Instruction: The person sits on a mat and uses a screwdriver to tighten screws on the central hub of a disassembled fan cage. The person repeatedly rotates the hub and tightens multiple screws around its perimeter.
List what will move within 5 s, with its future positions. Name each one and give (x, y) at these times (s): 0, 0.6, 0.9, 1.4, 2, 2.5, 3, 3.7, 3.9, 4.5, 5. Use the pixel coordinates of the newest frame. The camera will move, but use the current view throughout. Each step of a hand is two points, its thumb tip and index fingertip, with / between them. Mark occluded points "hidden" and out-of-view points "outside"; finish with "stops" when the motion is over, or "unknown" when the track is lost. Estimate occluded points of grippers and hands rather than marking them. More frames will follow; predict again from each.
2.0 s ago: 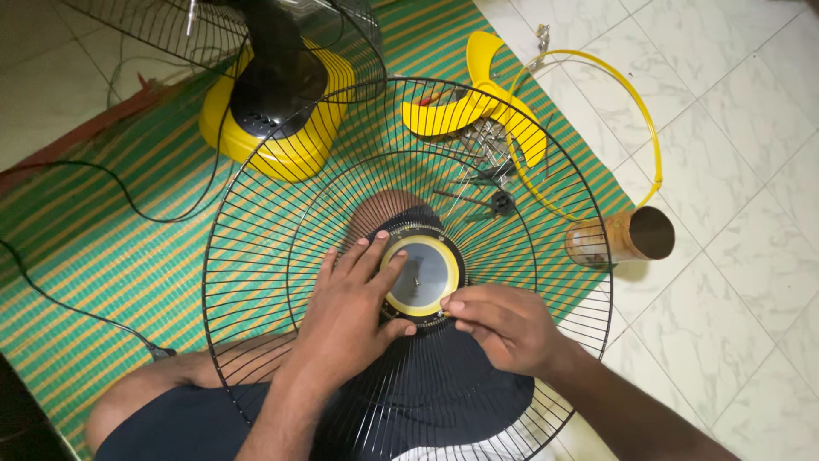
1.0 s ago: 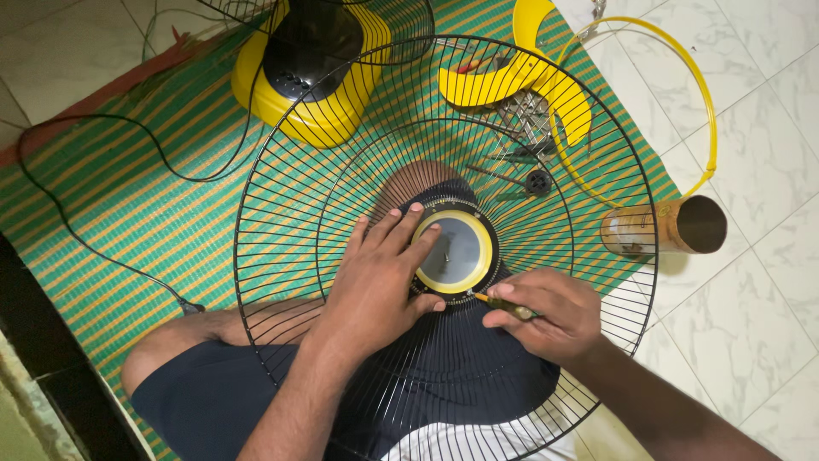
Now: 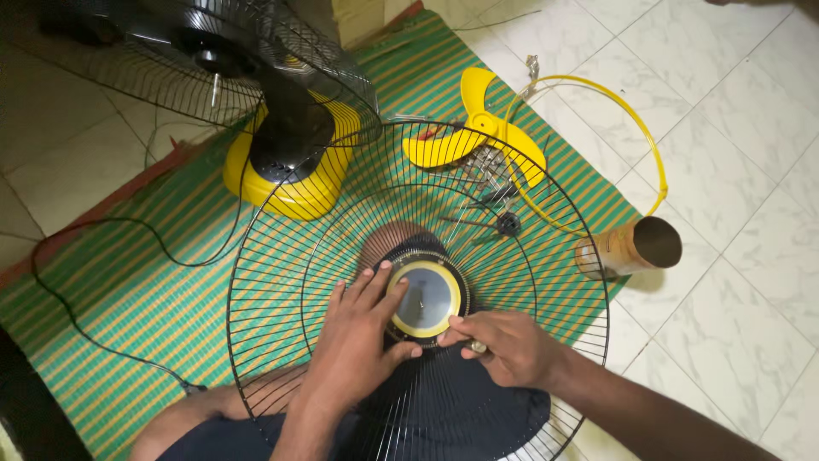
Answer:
yellow-green screwdriver: (473, 344) (456, 333) (446, 355) (401, 317) (406, 320) (415, 322) (438, 330) hidden hidden hidden hidden
left hand: (418, 357)/(405, 280) (448, 358)/(458, 324) (450, 357)/(457, 333) (395, 325)/(383, 301) (411, 330)/(403, 307) (421, 331)/(414, 309) (456, 353)/(451, 322) (454, 355)/(465, 325) (455, 357)/(473, 330) (466, 369)/(480, 351) (463, 366)/(502, 350)
right hand: (462, 350)/(454, 321) (453, 349)/(460, 275) (439, 370)/(454, 277) (460, 349)/(441, 254) (459, 346)/(441, 252) (461, 347)/(444, 255) (463, 348)/(449, 255) (462, 347)/(449, 254) (462, 343)/(448, 256) stops

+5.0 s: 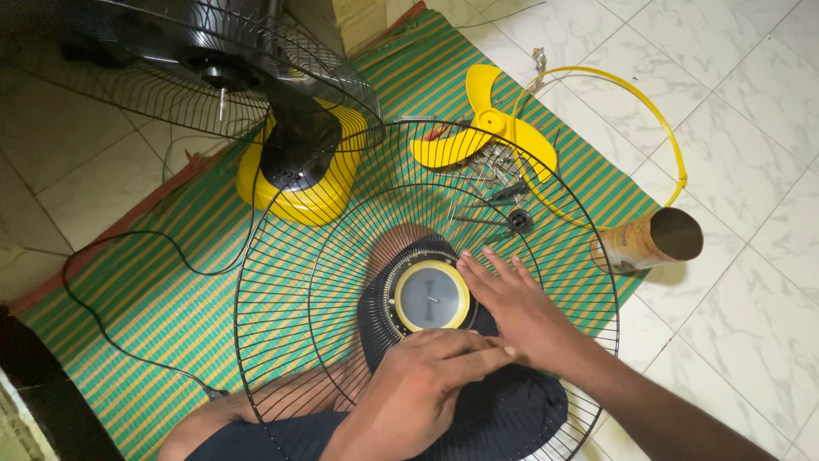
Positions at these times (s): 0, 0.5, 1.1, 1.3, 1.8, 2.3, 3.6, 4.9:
black wire fan cage: (431, 297) (430, 295) (424, 296) (425, 296) (420, 296) (421, 298) (422, 296) (406, 298)
left hand: (469, 372)/(509, 355) (471, 374)/(491, 358) (482, 362)/(507, 350) (481, 366)/(507, 358) (464, 350)/(481, 332) (489, 337)/(473, 328) (452, 328)/(450, 306) (409, 359)/(381, 257)
right hand: (476, 341)/(458, 259) (470, 342)/(462, 263) (456, 344)/(457, 264) (457, 337)/(456, 263) (465, 341)/(453, 264) (464, 345)/(453, 265) (455, 334)/(455, 326) (455, 331)/(454, 300)

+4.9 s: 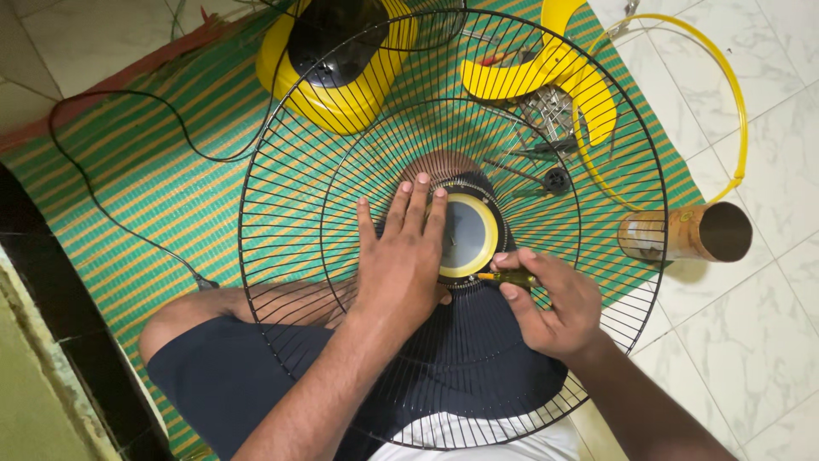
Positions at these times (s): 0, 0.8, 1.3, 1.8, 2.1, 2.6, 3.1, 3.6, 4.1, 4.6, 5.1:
yellow-green screwdriver: (509, 277) (495, 293) (522, 288) (520, 283) (520, 284) (520, 283) (521, 289) (526, 287) (529, 294) (543, 290) (530, 289)
left hand: (443, 298)/(441, 185) (441, 295)/(438, 185) (373, 272)/(340, 195) (312, 300)/(245, 242) (322, 300)/(258, 249) (320, 297)/(260, 248) (323, 304)/(258, 251) (331, 307)/(260, 250) (335, 304)/(258, 249) (334, 304)/(258, 247) (339, 312)/(257, 252)
right hand: (507, 282)/(523, 250) (482, 300)/(501, 273) (520, 294)/(540, 272) (524, 289)/(546, 271) (524, 288)/(545, 269) (523, 289)/(545, 269) (517, 290)/(543, 283) (520, 295)/(546, 282) (512, 302)/(540, 282) (526, 283)/(558, 279) (534, 306)/(540, 288)

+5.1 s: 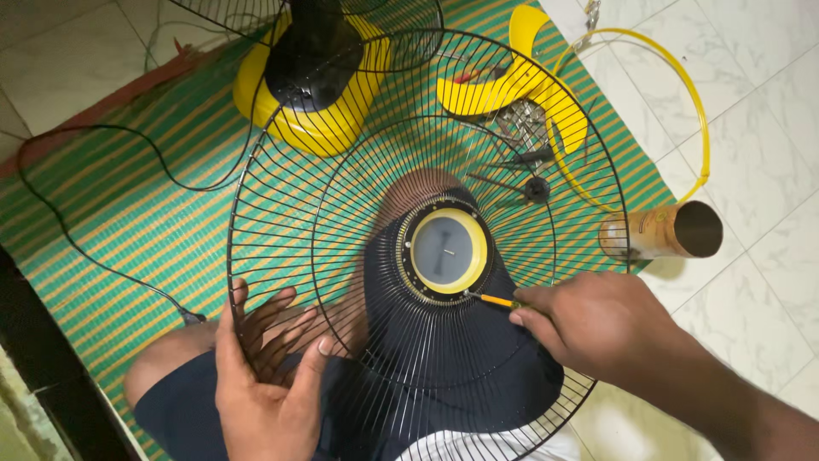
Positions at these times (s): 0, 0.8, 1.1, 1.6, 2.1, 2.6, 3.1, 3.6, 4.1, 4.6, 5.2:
yellow-green screwdriver: (512, 303) (509, 301) (509, 300) (510, 301) (497, 300) (494, 300) (497, 295) (504, 281) (535, 279) (527, 293) (521, 293)
left hand: (324, 343)/(235, 289) (326, 344)/(236, 290) (327, 347)/(237, 292) (331, 347)/(243, 294) (330, 347)/(239, 297) (333, 348)/(241, 296) (332, 352)/(243, 297) (460, 364)/(452, 272) (444, 306)/(467, 196) stops
right hand: (517, 320)/(521, 302) (514, 308)/(527, 307) (515, 310)/(532, 311) (518, 306)/(533, 310) (501, 315)/(526, 312) (502, 321)/(522, 310) (510, 310)/(498, 289) (512, 295)/(511, 265) (544, 283)/(546, 267) (521, 298)/(551, 270) (514, 297)/(545, 275)

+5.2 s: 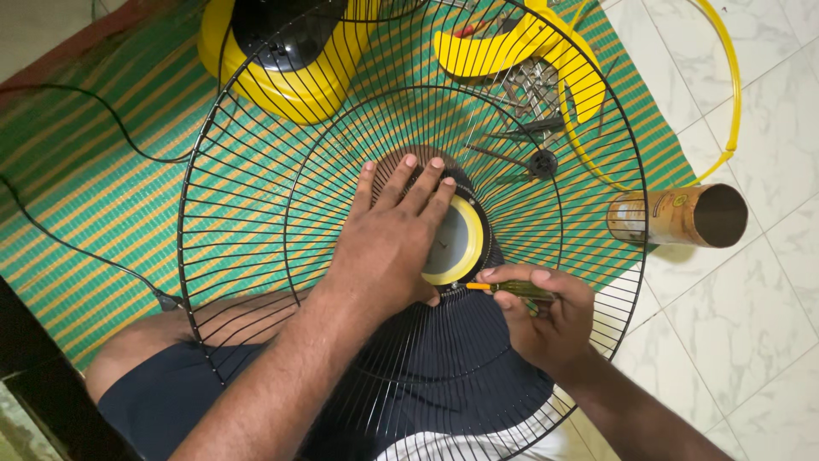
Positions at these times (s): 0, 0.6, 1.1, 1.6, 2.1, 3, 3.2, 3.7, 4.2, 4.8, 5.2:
yellow-green screwdriver: (512, 289) (494, 299) (490, 293) (489, 290) (468, 287) (489, 293) (499, 293) (493, 289) (492, 294) (497, 297) (493, 286)
left hand: (427, 304)/(453, 175) (426, 304)/(449, 175) (422, 300)/(447, 176) (423, 301)/(446, 175) (421, 295)/(437, 174) (418, 281)/(441, 177) (419, 268)/(439, 178) (425, 252)/(441, 178) (423, 256)/(442, 179) (423, 249)/(439, 176) (422, 267)/(441, 178)
right hand: (504, 292)/(539, 272) (482, 312)/(517, 302) (483, 307)/(503, 292) (483, 298)/(499, 286) (471, 301)/(473, 294) (474, 306)/(492, 276) (484, 297)/(504, 259) (496, 293)/(509, 269) (488, 302)/(501, 277) (478, 308)/(514, 290) (501, 281)/(497, 271)

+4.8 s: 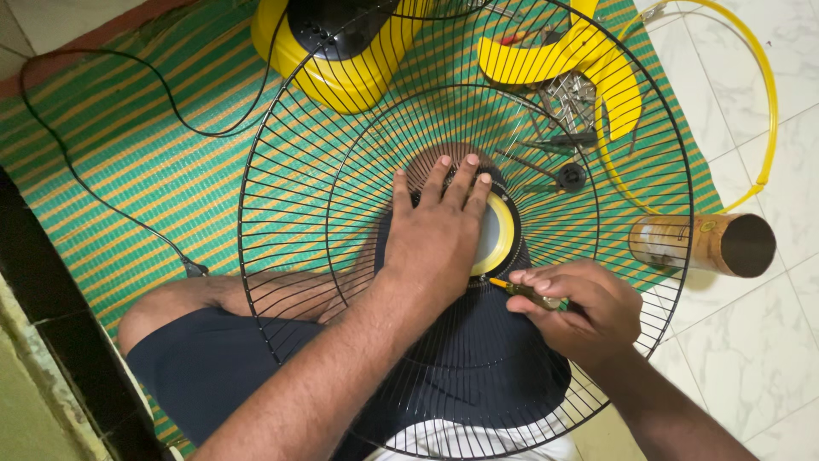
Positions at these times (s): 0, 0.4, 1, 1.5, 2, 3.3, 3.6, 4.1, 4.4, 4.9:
black wire fan cage: (472, 233) (473, 235) (485, 228) (497, 235) (496, 231) stops
yellow-green screwdriver: (530, 293) (525, 283) (521, 267) (479, 237) (475, 244) (505, 252) hidden hidden hidden (528, 266)
left hand: (456, 242)/(480, 172) (453, 260)/(482, 174) (533, 299)/(553, 225) (475, 238)/(478, 190) (460, 237)/(463, 198) (498, 265)/(524, 224) (557, 315)/(639, 295) (577, 314)/(637, 308) (536, 284)/(580, 275) (503, 270)/(554, 258)
right hand: (509, 304)/(548, 288) (533, 280)/(532, 269) (549, 267)/(562, 231) (503, 307)/(545, 201) (503, 309)/(530, 199) (501, 306)/(528, 197) (515, 283)/(535, 198) (507, 278)/(529, 203) (504, 309)/(530, 201) (504, 311)/(530, 201)

